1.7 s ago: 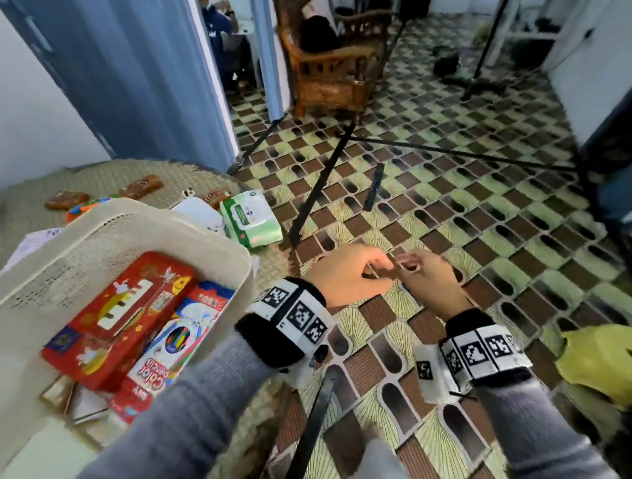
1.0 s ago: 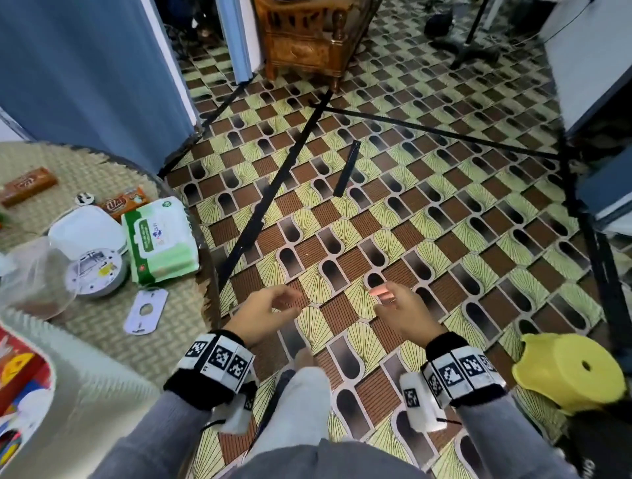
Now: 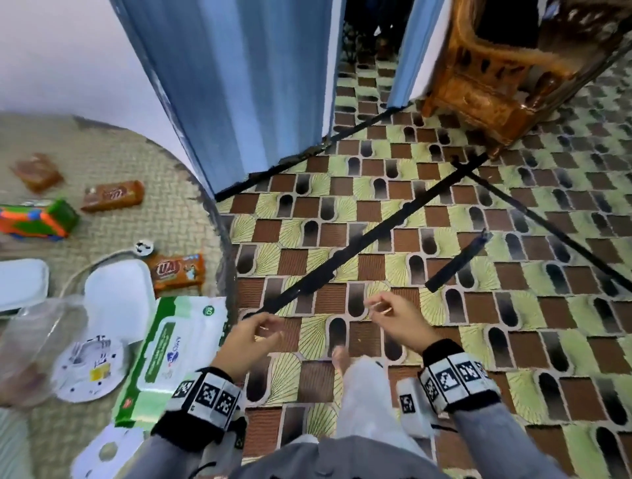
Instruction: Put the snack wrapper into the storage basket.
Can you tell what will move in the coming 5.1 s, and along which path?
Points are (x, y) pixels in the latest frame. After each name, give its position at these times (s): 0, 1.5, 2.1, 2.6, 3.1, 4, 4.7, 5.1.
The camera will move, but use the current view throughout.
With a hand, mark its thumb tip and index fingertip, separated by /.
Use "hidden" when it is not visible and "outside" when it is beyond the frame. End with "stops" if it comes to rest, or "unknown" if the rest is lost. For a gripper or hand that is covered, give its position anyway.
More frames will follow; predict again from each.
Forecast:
orange snack packet: (177, 271) (165, 272) (154, 225) (145, 160) (149, 156) (140, 167) (164, 217) (166, 253)
orange snack packet: (113, 196) (113, 196) (113, 196) (116, 194) (130, 204) (93, 187) (89, 255) (70, 317)
left hand: (281, 332)/(285, 322) (126, 307)/(120, 295) (121, 274)/(118, 264) (107, 197)/(94, 187) (128, 200)/(113, 186) (92, 175)/(66, 184) (82, 239)/(52, 247) (56, 298)/(19, 310)
right hand: (369, 311)/(362, 303) (168, 288)/(159, 261) (146, 224)/(142, 211) (134, 157)/(132, 148) (138, 153)/(139, 145) (126, 168)/(132, 155) (145, 210)/(149, 195) (147, 248)/(149, 229)

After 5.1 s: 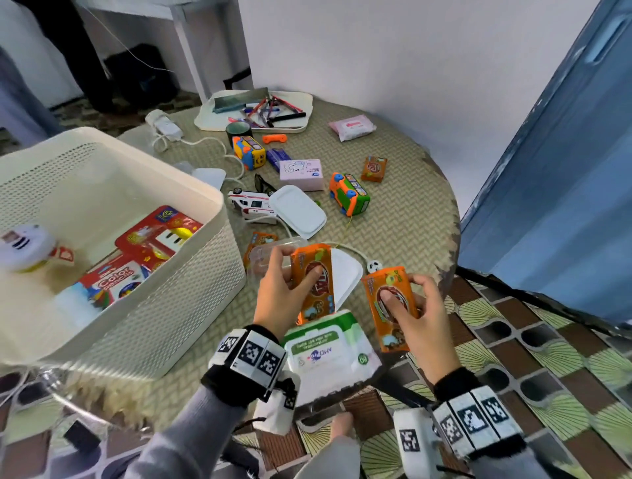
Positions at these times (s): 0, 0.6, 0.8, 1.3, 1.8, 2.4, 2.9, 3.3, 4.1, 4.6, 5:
orange snack packet: (391, 307) (279, 301) (189, 261) (36, 194) (59, 210) (76, 224) (72, 228) (68, 239) (44, 262) (55, 274) (57, 275)
orange snack packet: (313, 283) (156, 297) (59, 272) outside outside (11, 251) (40, 262) (36, 269) stops
left hand: (320, 266)/(303, 255) (162, 280)/(127, 270) (65, 254)/(19, 249) outside (7, 239)/outside (10, 241)/(25, 216) (25, 262)/(52, 243) (8, 205)/(10, 180) outside stops
right hand: (386, 292)/(400, 280) (273, 286)/(290, 271) (169, 245)/(197, 223) outside/(15, 150) (31, 209)/(32, 176) (60, 222)/(54, 202) (60, 228)/(54, 209) (56, 240)/(48, 224) (40, 265)/(24, 257) (58, 272)/(50, 269) (65, 275)/(54, 273)

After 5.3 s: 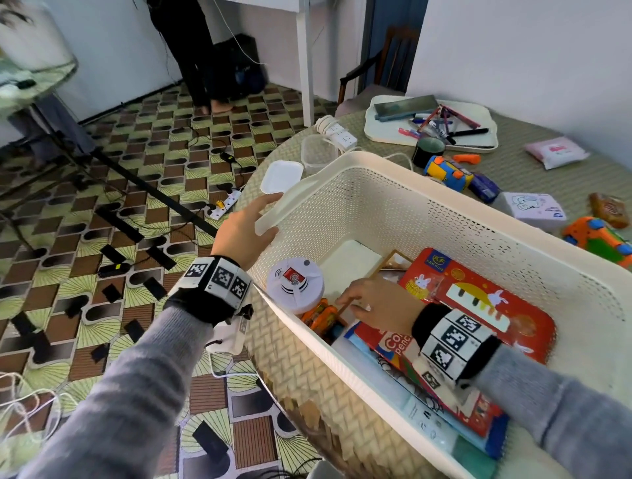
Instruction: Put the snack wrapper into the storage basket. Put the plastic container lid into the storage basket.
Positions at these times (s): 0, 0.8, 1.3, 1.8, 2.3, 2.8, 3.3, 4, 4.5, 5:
clear plastic container: hidden hidden hidden (561, 334) (561, 334) (561, 334) (561, 334) (572, 331) (622, 304) outside
left hand: (276, 228)/(279, 194) (429, 255)/(431, 221) outside outside outside outside outside (613, 345)/(568, 320) outside/(628, 301) outside
right hand: (352, 306)/(337, 303) (569, 262)/(548, 250) outside outside outside outside outside outside/(594, 310) outside/(631, 260) outside

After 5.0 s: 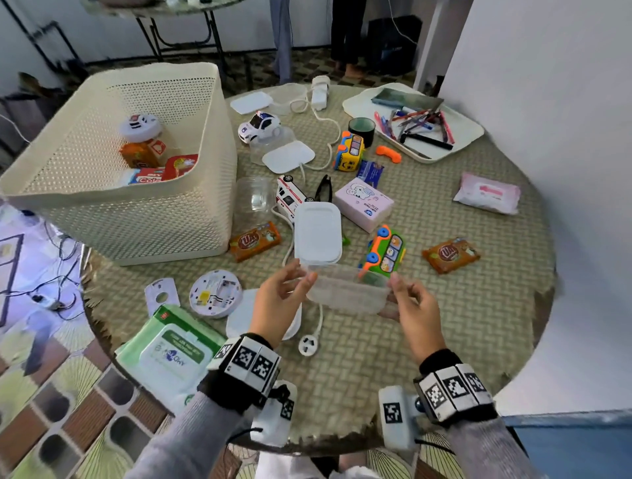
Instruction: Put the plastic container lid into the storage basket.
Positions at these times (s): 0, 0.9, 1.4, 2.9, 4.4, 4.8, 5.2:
clear plastic container: (348, 290) (379, 314) (382, 325) (382, 325) (377, 334) hidden hidden
white rectangular container lid: (253, 315) (253, 315) (267, 314) (383, 311) (375, 314) stops
left hand: (312, 276)/(302, 263) (325, 317)/(316, 301) (253, 325)/(235, 319) (346, 320)/(339, 298) (359, 323)/(341, 276) (288, 231)/(280, 221) (252, 205)/(239, 200)
right hand: (391, 278)/(388, 287) (413, 318)/(416, 296) (289, 316)/(289, 292) (420, 327)/(423, 303) (395, 312)/(402, 277) (331, 243)/(322, 239) (269, 201)/(266, 191)

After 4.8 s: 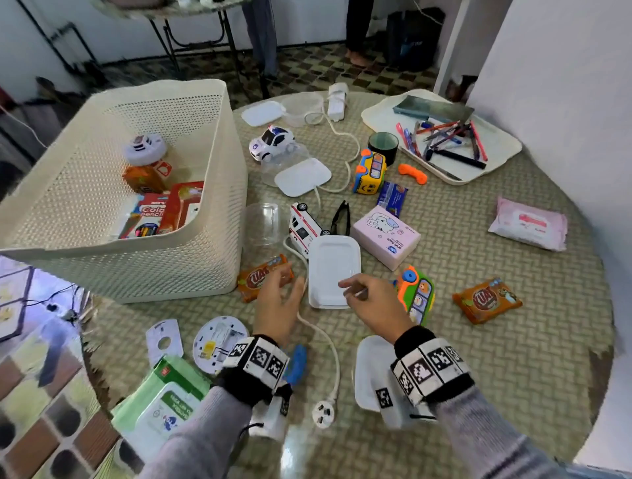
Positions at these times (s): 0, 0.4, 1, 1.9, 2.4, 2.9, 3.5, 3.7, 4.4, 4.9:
clear plastic container: (266, 226) (264, 225) (267, 227) (302, 231) (373, 282) (391, 310) (413, 337) (408, 355) (398, 368) (397, 374)
left hand: (299, 276)/(290, 262) (260, 240)/(246, 232) (266, 240)/(243, 230) (299, 255)/(275, 239) (361, 310)/(338, 279) (419, 343)/(369, 286) (409, 358)/(377, 309) (373, 342)/(381, 329) (348, 365)/(350, 334) (327, 315)/(323, 295)
right hand: (348, 292)/(337, 286) (279, 236)/(276, 222) (270, 234)/(277, 221) (317, 234)/(332, 231) (407, 290)/(407, 275) (437, 328)/(432, 326) (458, 347)/(455, 328) (455, 369)/(451, 347) (447, 381)/(452, 356) (439, 326)/(440, 304)

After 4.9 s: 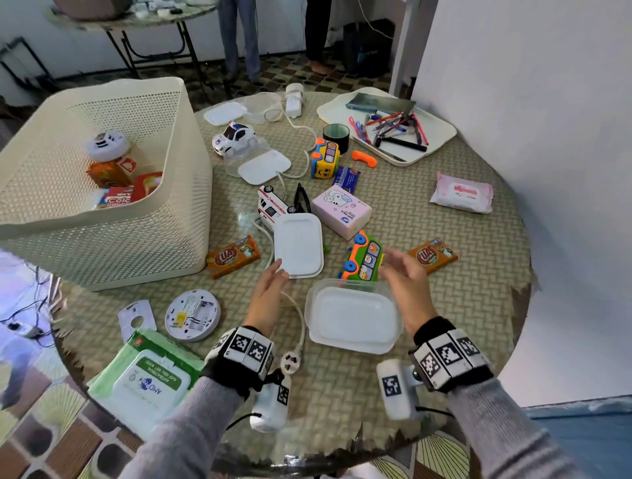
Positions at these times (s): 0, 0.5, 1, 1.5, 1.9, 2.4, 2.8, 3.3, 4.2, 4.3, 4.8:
white rectangular container lid: (298, 245) (299, 245) (300, 249) (301, 227) (325, 236) (347, 250) (356, 277) (352, 311) (353, 314) (353, 314) (357, 298)
left hand: (287, 273)/(284, 259) (270, 246)/(270, 235) (281, 257)/(275, 244) (275, 239)/(268, 215) (302, 247)/(294, 219) (326, 239)/(318, 221) (320, 270)/(321, 250) (319, 287)/(312, 278) (322, 279)/(319, 290) (322, 279)/(319, 291) (312, 281)/(312, 282)
right hand: (382, 271)/(383, 253) (313, 238)/(318, 225) (314, 243)/(318, 230) (322, 214)/(321, 209) (344, 236)/(344, 230) (343, 288)/(347, 274) (394, 273)/(399, 260) (391, 289)/(394, 280) (390, 281)/(391, 293) (387, 282)/(388, 293) (391, 284)/(392, 288)

